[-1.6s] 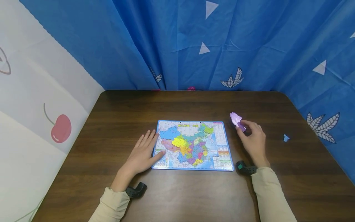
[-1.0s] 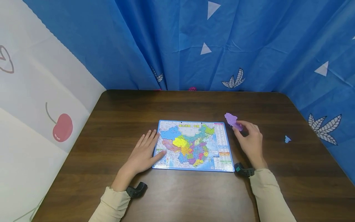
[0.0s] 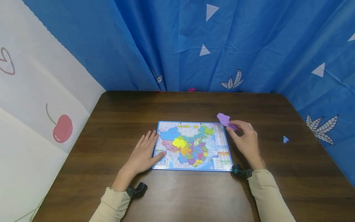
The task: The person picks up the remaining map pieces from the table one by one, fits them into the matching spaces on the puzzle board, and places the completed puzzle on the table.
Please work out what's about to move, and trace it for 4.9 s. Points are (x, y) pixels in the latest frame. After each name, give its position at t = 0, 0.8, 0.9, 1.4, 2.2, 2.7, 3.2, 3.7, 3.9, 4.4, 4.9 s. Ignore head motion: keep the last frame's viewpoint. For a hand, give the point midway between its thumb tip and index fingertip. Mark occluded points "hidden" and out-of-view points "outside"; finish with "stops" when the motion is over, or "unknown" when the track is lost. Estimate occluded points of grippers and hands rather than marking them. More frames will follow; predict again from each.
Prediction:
large purple map piece: (226, 121) (214, 121) (213, 121) (205, 122) (192, 127) (185, 130) (180, 133) (176, 135) (175, 137) (172, 140) (170, 142)
right hand: (230, 126) (218, 127) (217, 128) (210, 129) (196, 134) (189, 137) (184, 139) (179, 142) (178, 144) (176, 146) (173, 148)

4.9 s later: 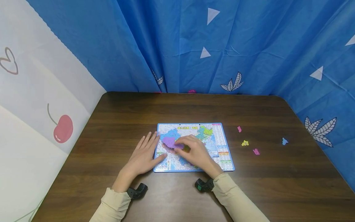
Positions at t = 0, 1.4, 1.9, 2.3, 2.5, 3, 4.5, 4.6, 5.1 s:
right hand: (174, 149) (172, 154) (171, 155) (171, 155) (171, 155) (170, 155) (183, 147) (185, 146) (193, 144)

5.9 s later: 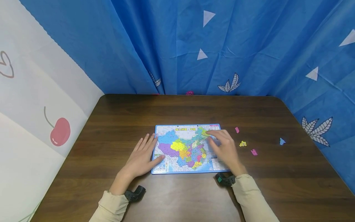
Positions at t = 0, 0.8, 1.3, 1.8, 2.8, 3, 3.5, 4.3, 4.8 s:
small yellow map piece: (242, 144) (242, 144) (242, 144) (242, 144) (242, 144) (242, 144) (244, 141) (243, 138) (238, 136)
right hand: (208, 137) (226, 130) (235, 129) (239, 130) (240, 129) (245, 130) (240, 137) (239, 137) (235, 135)

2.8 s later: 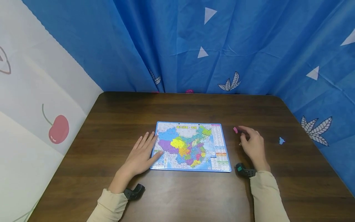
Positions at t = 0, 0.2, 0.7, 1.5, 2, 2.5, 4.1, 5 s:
small yellow map piece: (241, 144) (241, 144) (243, 142) (242, 138) (237, 136) (234, 135) (218, 133) (211, 135)
right hand: (243, 131) (248, 133) (242, 140) (241, 140) (237, 137) (234, 136) (214, 135) (207, 136)

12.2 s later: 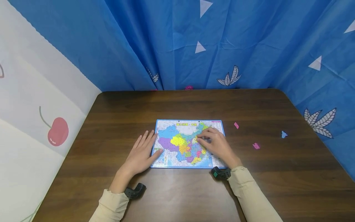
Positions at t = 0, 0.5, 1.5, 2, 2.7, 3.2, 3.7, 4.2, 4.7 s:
narrow pink map piece: (236, 125) (236, 125) (236, 125) (236, 125) (236, 125) (237, 125) (234, 127) (231, 129) (231, 131)
right hand: (197, 141) (198, 141) (215, 133) (224, 127) (233, 125) (236, 126) (236, 127) (233, 130) (232, 129)

